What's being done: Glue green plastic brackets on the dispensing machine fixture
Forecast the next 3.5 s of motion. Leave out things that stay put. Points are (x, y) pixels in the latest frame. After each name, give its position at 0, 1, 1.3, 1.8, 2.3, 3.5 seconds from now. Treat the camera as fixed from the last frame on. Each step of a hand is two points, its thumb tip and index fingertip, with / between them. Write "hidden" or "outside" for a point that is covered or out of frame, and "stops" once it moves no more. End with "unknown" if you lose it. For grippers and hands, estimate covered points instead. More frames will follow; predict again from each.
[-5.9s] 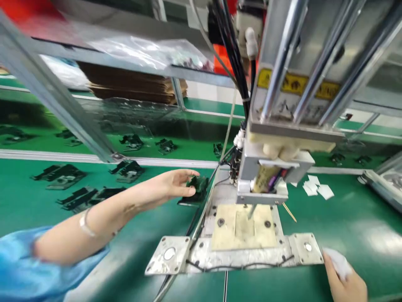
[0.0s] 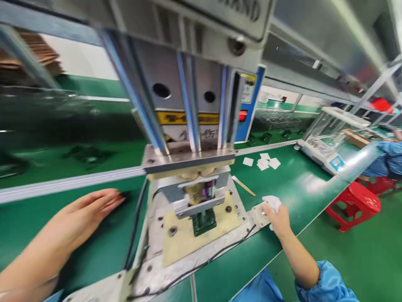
green plastic bracket: (203, 220) (203, 220) (203, 220) (203, 220) (203, 220) outside
white wiping cloth: (272, 203) (278, 204) (278, 205) (277, 205) (276, 205) outside
left hand: (117, 193)/(114, 194) (123, 197)/(117, 195) (124, 197)/(117, 195) (124, 198)/(119, 196) (181, 237)/(182, 198) outside
right hand: (263, 205)/(263, 199) (268, 206)/(271, 204) (269, 206)/(272, 205) (267, 206)/(271, 210) (266, 207)/(270, 209) unknown

